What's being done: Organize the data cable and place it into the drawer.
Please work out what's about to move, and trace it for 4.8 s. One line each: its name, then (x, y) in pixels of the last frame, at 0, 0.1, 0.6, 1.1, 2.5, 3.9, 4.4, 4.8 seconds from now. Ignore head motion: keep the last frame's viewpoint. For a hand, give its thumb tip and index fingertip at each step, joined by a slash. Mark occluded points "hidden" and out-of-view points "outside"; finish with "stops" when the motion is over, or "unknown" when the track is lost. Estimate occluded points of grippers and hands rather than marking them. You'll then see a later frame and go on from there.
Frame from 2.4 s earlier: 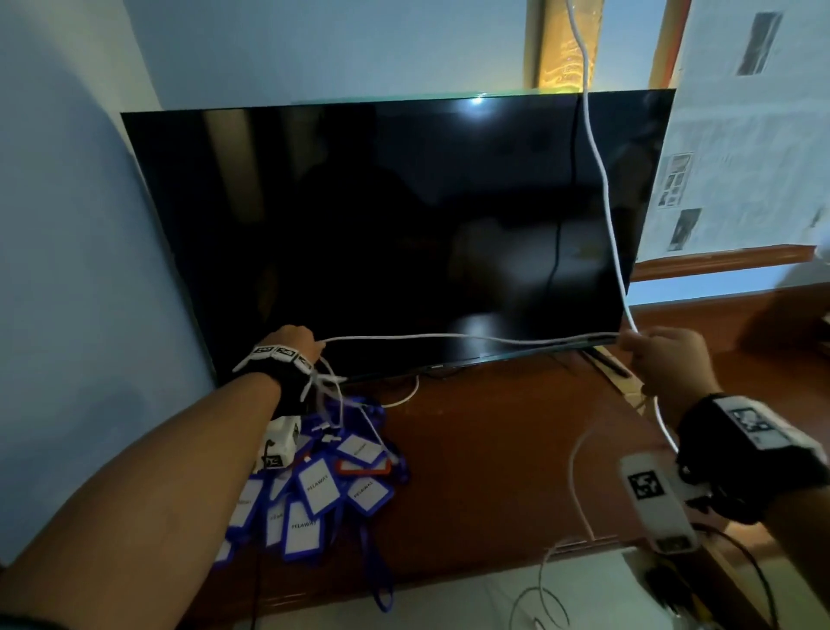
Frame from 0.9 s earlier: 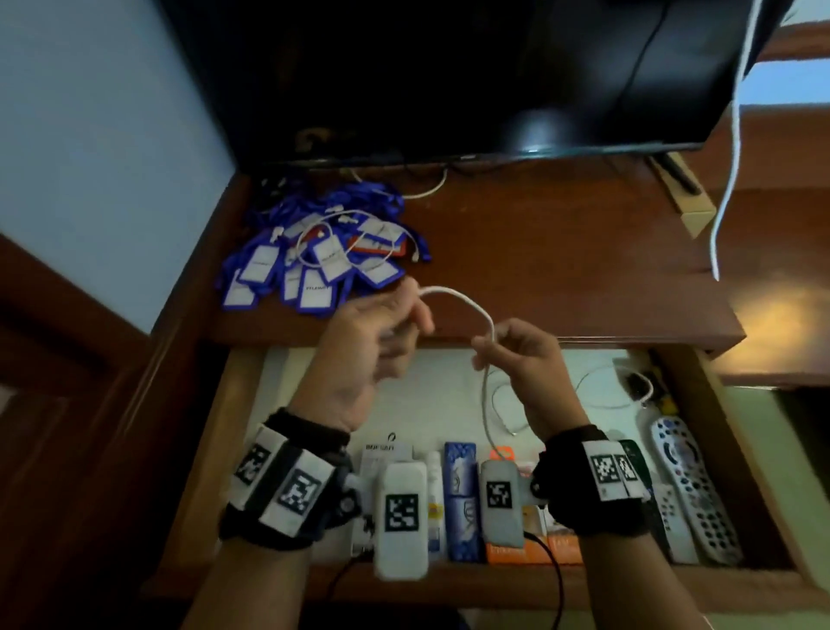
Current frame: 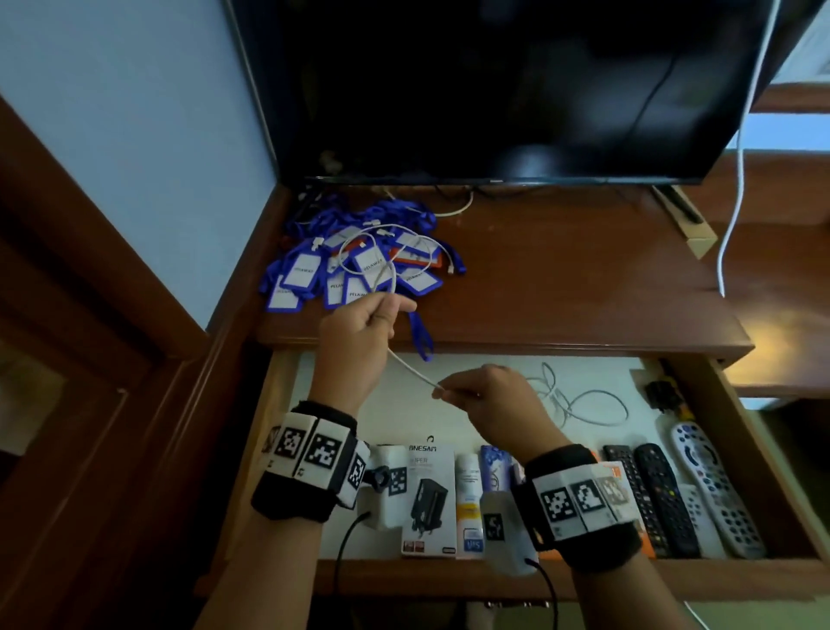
long white data cable: (418, 373) (421, 374) (478, 343) (440, 307) (449, 338) (364, 310) (422, 345) (448, 366)
left hand: (391, 292)/(415, 304) (394, 303)/(416, 317) (431, 313)/(442, 351) (383, 302)/(377, 332) (423, 308)/(459, 339) (320, 285)/(341, 301) (410, 320)/(430, 345) (432, 333)/(451, 367)
right hand: (439, 392)/(433, 397) (442, 383)/(440, 399) (507, 302)/(499, 334) (530, 318)/(544, 336) (492, 293)/(477, 321) (439, 399)/(432, 399) (454, 367)/(440, 371) (460, 338)/(465, 339)

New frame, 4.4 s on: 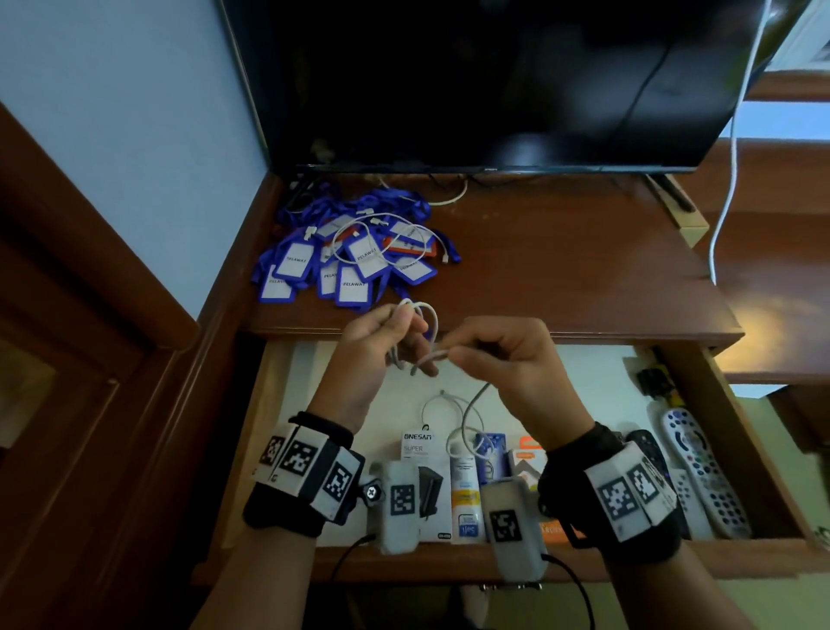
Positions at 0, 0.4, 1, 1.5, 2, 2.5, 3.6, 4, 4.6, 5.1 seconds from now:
long white data cable: (418, 331) (444, 353) (434, 353) (346, 284) (417, 321) (446, 343) (384, 304) (430, 339) (431, 341) (341, 289)
left hand: (405, 307)/(425, 332) (428, 320)/(447, 354) (411, 311)/(409, 354) (299, 277)/(312, 292) (404, 305)/(422, 329) (430, 317)/(447, 354) (366, 284)/(369, 319) (430, 322)/(441, 351) (405, 310)/(419, 343) (312, 279)/(332, 294)
right hand: (450, 353)/(436, 357) (456, 325)/(460, 325) (445, 347)/(449, 370) (457, 366)/(470, 374) (437, 371)/(432, 382) (474, 320)/(467, 333) (440, 384)/(447, 393) (458, 344)/(461, 359) (466, 342)/(470, 356) (445, 386)/(449, 396)

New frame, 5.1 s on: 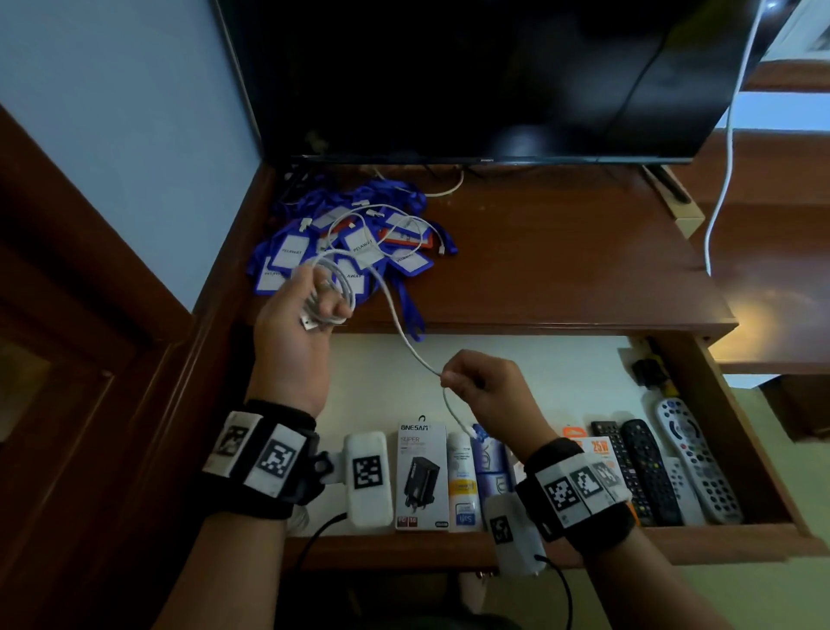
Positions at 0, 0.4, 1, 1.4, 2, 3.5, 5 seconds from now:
long white data cable: (337, 279) (389, 320) (443, 350) (420, 339) (359, 295) (344, 294) (426, 361)
left hand: (307, 269)/(328, 283) (381, 300)/(399, 319) (423, 314)/(444, 350) (394, 311)/(422, 332) (327, 279)/(344, 305) (318, 278)/(334, 314) (422, 334)/(419, 361)
right hand: (441, 376)/(446, 386) (423, 371)/(427, 393) (483, 291)/(470, 319) (459, 326)/(467, 351) (466, 355)/(476, 362) (439, 386)/(455, 396) (444, 367)/(439, 354)

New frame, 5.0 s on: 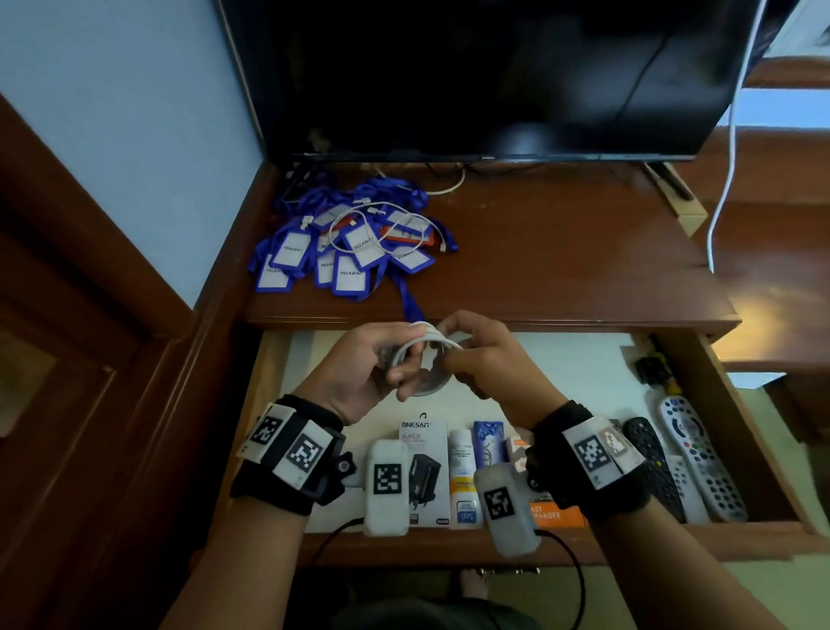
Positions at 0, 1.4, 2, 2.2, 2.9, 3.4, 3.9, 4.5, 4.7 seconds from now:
long white data cable: (427, 353) (439, 371) (431, 346) (417, 345) (438, 375) (412, 352) (399, 333) (405, 337) (410, 344)
left hand: (422, 326)/(419, 353) (430, 361)/(428, 338) (426, 335)/(422, 314) (411, 334)/(408, 316) (434, 370)/(433, 338) (404, 339)/(396, 326) (397, 326)/(382, 311) (398, 331)/(395, 332) (404, 336)/(402, 342)
right hand: (445, 361)/(440, 347) (465, 327)/(465, 328) (448, 312)/(438, 331) (433, 330)/(426, 342) (453, 372)/(442, 341) (432, 357)/(436, 374) (446, 330)/(448, 354) (451, 337)/(441, 346) (444, 343)/(433, 358)

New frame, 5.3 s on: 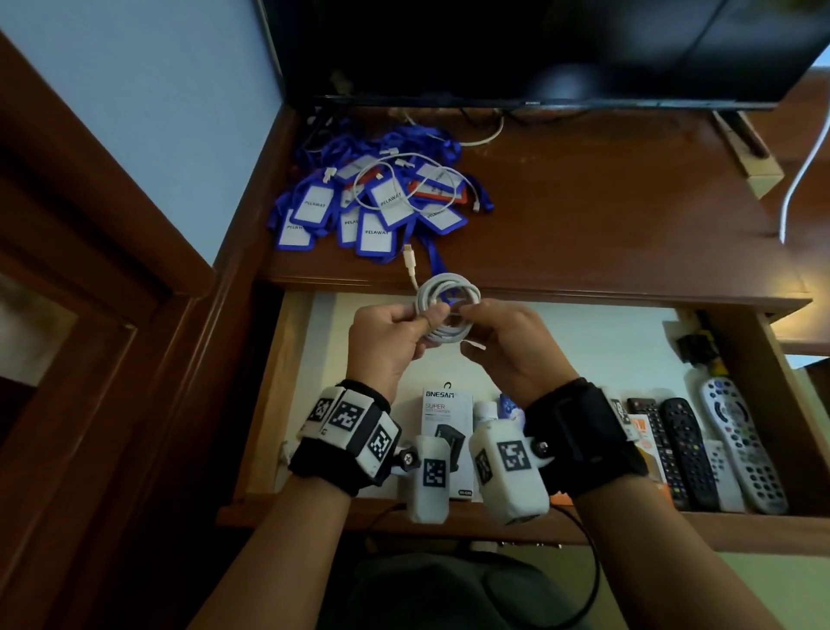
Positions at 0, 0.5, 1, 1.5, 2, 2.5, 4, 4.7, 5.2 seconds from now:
long white data cable: (447, 308) (440, 321) (432, 315) (433, 319) (446, 323) (456, 341) hidden hidden (298, 420)
short white data cable: (406, 175) (406, 175) (406, 175) (406, 175) (406, 175) (406, 175) (406, 175) (390, 175) (428, 171)
left hand: (446, 304)/(443, 310) (419, 304)/(435, 312) (431, 297)/(446, 315) (405, 287)/(437, 305) (406, 290)/(437, 314) (421, 350)/(433, 349) (306, 395)/(307, 408) (321, 412)/(329, 402) (333, 451)/(336, 447)
right hand: (458, 313)/(453, 311) (437, 335)/(425, 327) (449, 315)/(428, 329) (451, 309)/(438, 327) (451, 313)/(452, 333) (467, 340)/(468, 354) (395, 215)/(391, 184) (399, 184)/(392, 183) (433, 182)/(431, 188)

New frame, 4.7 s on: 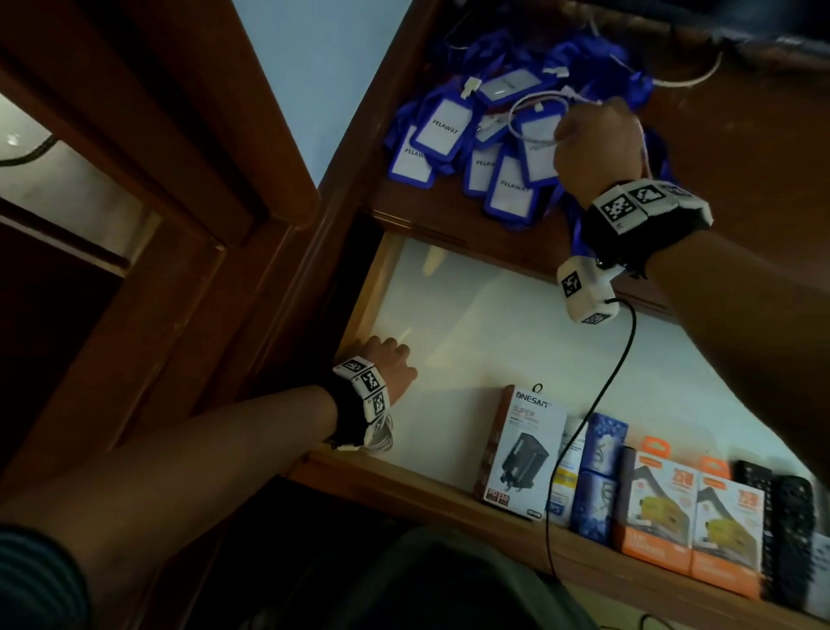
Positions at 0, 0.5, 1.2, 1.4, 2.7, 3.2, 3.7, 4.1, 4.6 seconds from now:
short white data cable: (551, 109) (638, 129) (692, 237) (665, 249) (653, 356) (811, 313) (765, 214) (656, 351) outside
left hand: (397, 381)/(405, 368) (401, 424)/(403, 416) (399, 427)/(415, 425) (408, 417)/(400, 368) (665, 443)/(672, 337) (603, 359)/(621, 385) (573, 306)/(615, 345) (716, 402)/(731, 418) (592, 293)/(565, 329)
right hand: (580, 136)/(565, 129) (682, 167)/(668, 173) (781, 296)/(772, 297) (750, 310)/(744, 312) (778, 386)/(780, 396) outside outside (714, 415)/(708, 401) outside

